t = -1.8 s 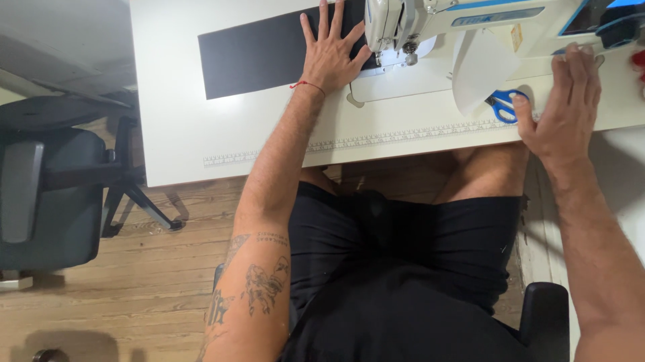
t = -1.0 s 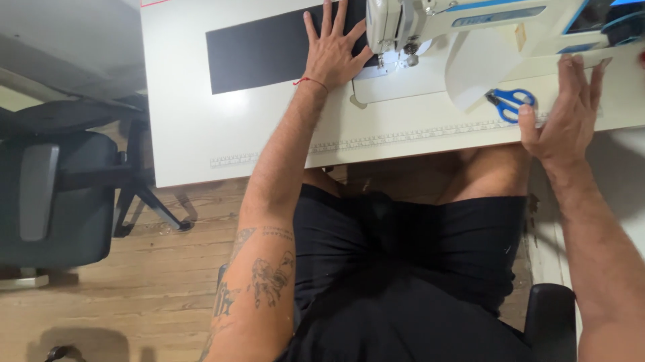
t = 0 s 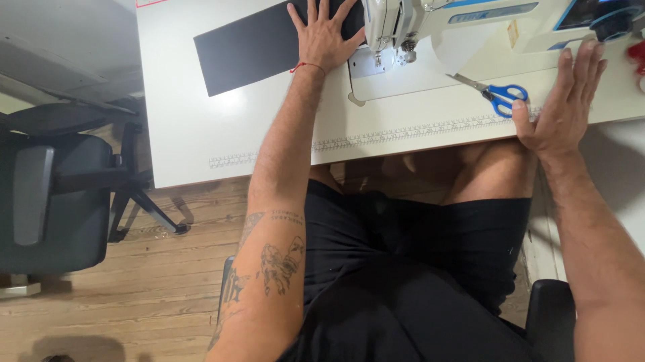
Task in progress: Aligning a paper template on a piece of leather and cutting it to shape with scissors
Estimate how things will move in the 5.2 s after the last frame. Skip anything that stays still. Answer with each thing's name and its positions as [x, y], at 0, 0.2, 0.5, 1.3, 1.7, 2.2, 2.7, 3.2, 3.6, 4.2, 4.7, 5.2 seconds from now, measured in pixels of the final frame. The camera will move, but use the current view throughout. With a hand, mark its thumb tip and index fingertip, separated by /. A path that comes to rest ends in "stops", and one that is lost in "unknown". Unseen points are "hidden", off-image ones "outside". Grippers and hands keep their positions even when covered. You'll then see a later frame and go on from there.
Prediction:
black leather and white sheet stitched strip: [280, 42] [276, 46] [278, 69] [329, 49] [324, 47] [258, 76] [271, 107] [276, 102] stops
blue-handled scissors: [491, 95] [491, 95] [491, 95] [491, 95] [491, 95] [493, 104] [464, 131] [316, 155] [297, 125] stops
left hand: [367, 27]/outside [359, 21]/outside [347, 25]/[319, 1] [348, 22]/[305, 2] [308, 12]/[298, 24] [228, 57]/[232, 69] [244, 107]/[248, 98] [248, 108]/[251, 98] [250, 113]/[252, 104] stops
right hand: [517, 100]/[568, 51] [517, 99]/[571, 50] [518, 95]/[566, 53] [526, 131]/[551, 105] [535, 118]/[535, 110] [503, 116]/[514, 123] [481, 145]/[484, 117] [332, 165]/[333, 168] [318, 121]/[309, 144] [308, 123]/[306, 145] stops

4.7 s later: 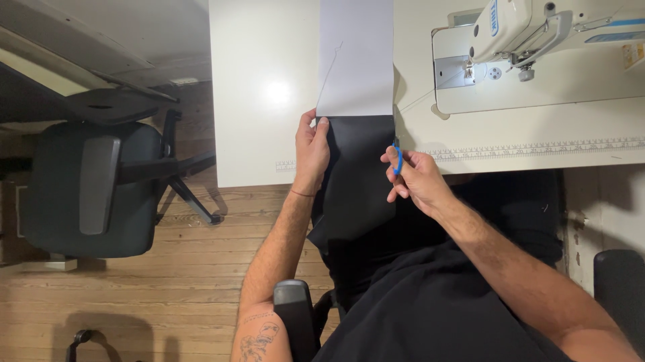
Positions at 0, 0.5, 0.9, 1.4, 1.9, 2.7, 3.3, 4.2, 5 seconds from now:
blue-handled scissors: [396, 150] [396, 149] [400, 152] [369, 154] [364, 154] [322, 144] [321, 146] [486, 156] [383, 191]
left hand: [320, 124]/[320, 114] [320, 125]/[319, 113] [331, 123]/[316, 107] [320, 113]/[314, 118] [292, 117]/[294, 119] [289, 125]/[291, 128] [286, 127]/[290, 129] [272, 144]/[260, 137] [303, 129]/[295, 131]
right hand: [388, 146]/[382, 161] [388, 144]/[381, 160] [400, 142]/[382, 167] [350, 173]/[362, 140] [350, 142]/[344, 156] [319, 139]/[316, 161] [320, 137]/[315, 165] [481, 183]/[501, 156] [373, 212]/[359, 173]

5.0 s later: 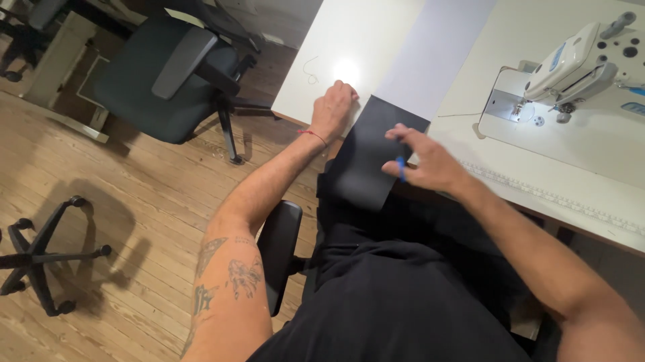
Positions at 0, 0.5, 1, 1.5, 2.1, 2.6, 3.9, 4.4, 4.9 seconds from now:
black leather and white sheet stitched strip: [401, 109] [401, 109] [401, 109] [401, 109] [401, 109] [401, 109] [382, 105] [384, 108] [403, 105]
blue-handled scissors: [401, 161] [414, 138] [381, 129] [377, 110] [359, 150] [496, 177] [547, 172] [562, 164] [472, 172]
left hand: [357, 97]/[350, 97] [367, 104]/[366, 92] [364, 94]/[359, 95] [361, 96]/[358, 96] [275, 63]/[272, 40] [339, 89]/[325, 88] [305, 156]/[303, 158] [305, 165]/[303, 166] [429, 184]/[413, 152]
right hand: [385, 172]/[389, 137] [396, 158]/[400, 135] [387, 118]/[368, 141] [381, 99]/[366, 122] [341, 169]/[346, 144] [483, 191]/[502, 184] [548, 208]/[578, 191] [547, 206]/[565, 195] [443, 189]/[466, 192]

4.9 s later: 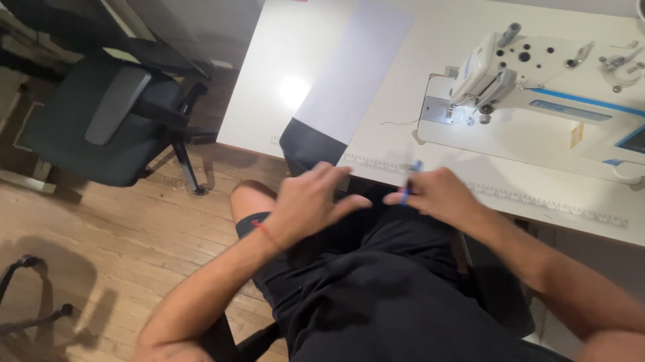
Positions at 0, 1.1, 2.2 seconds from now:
black leather and white sheet stitched strip: [321, 131] [321, 131] outside
left hand: [368, 200]/[348, 171] [371, 192]/[356, 157] outside
right hand: [387, 200]/[410, 199] [402, 186]/[402, 152] [268, 302]/[266, 295]

